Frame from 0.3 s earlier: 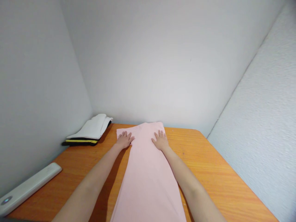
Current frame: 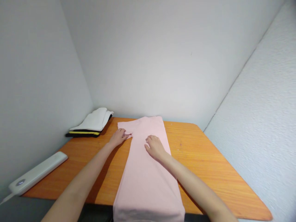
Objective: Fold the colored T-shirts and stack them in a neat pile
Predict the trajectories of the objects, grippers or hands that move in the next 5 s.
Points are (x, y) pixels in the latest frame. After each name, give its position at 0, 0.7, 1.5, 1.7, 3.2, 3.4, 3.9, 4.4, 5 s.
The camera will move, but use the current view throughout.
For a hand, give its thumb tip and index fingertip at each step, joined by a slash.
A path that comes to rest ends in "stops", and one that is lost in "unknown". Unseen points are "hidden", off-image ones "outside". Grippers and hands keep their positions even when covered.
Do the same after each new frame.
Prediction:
pink T-shirt: (148, 159) (149, 159) (146, 151) (145, 150) (143, 157) (143, 158) (147, 153) (146, 154) (145, 155)
left hand: (128, 136)/(126, 132) (125, 136)/(125, 135) (120, 126)/(118, 125) (119, 126)/(116, 124) (136, 138)/(138, 132) (136, 139)/(139, 134) (134, 140)/(138, 136) (130, 142)/(136, 136) (129, 140)/(135, 135)
right hand: (146, 145)/(147, 141) (136, 142)/(138, 142) (133, 136)/(138, 127) (132, 137)/(138, 127) (134, 136)/(132, 133) (137, 139)/(137, 135) (145, 119)/(148, 123) unknown

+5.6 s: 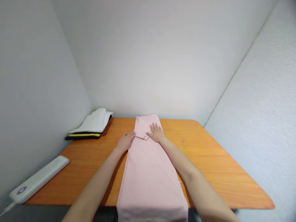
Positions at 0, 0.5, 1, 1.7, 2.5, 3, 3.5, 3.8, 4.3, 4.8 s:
pink T-shirt: (148, 154) (148, 154) (148, 154) (148, 154) (148, 154) (150, 165) (153, 185) (150, 154) stops
left hand: (131, 143)/(138, 136) (143, 162)/(142, 150) (146, 168)/(146, 155) (134, 219)/(143, 197) (114, 221)/(128, 215) unknown
right hand: (147, 135)/(151, 128) (156, 164)/(158, 149) (158, 167)/(160, 152) (175, 208)/(169, 178) (185, 215)/(172, 207) unknown

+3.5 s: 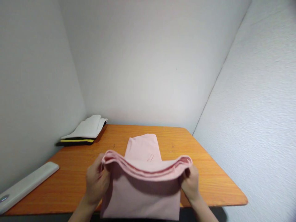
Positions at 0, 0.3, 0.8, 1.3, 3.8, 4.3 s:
pink T-shirt: (143, 185) (141, 158) (142, 161) (142, 157) (184, 172) (205, 169)
left hand: (110, 161)/(113, 161) (128, 136)/(127, 138) (128, 139)/(126, 141) (132, 140)/(130, 135) (179, 134)/(168, 131) (208, 187)/(197, 168)
right hand: (179, 164)/(174, 166) (157, 138)/(160, 142) (157, 140)/(159, 144) (153, 140)/(157, 137) (218, 182)/(223, 176) (240, 188)/(238, 180)

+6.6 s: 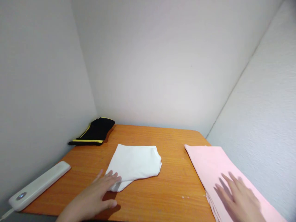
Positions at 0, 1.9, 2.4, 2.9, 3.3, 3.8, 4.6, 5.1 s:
white T-shirt: (134, 162) outside outside (139, 221) (142, 171) (141, 165) (141, 165) (139, 168)
right hand: (219, 186)/(220, 177) outside outside (223, 145)/(218, 141) (163, 142)/(166, 138) unknown

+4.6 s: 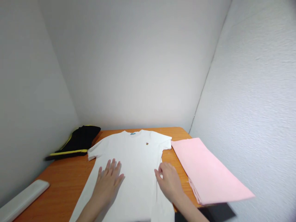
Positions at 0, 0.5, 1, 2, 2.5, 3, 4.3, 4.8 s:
white T-shirt: (129, 170) (128, 171) (130, 172) (132, 172) (136, 175) (141, 178) (132, 188) (131, 180)
left hand: (121, 176)/(119, 163) (113, 191)/(108, 175) (114, 189)/(108, 175) (179, 196)/(182, 197) (189, 209)/(181, 200) (194, 214)/(180, 204) outside outside
right hand: (157, 170)/(159, 174) (158, 191)/(161, 200) (177, 189)/(180, 197) unknown

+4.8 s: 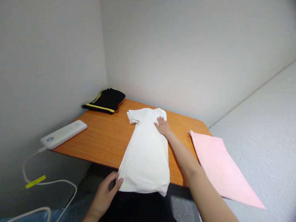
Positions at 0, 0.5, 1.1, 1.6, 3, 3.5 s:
white T-shirt: (147, 147) (153, 145) (155, 148) (156, 152) stops
left hand: (124, 179)/(121, 184) (132, 182)/(125, 187) (132, 180)/(130, 181) (134, 183)/(130, 188) (135, 187)/(128, 194) (138, 187)/(132, 193)
right hand: (155, 123)/(157, 119) (177, 168)/(177, 171) (175, 195)/(176, 193) (179, 197)/(184, 207) (190, 205)/(183, 205) (185, 206)/(181, 199)

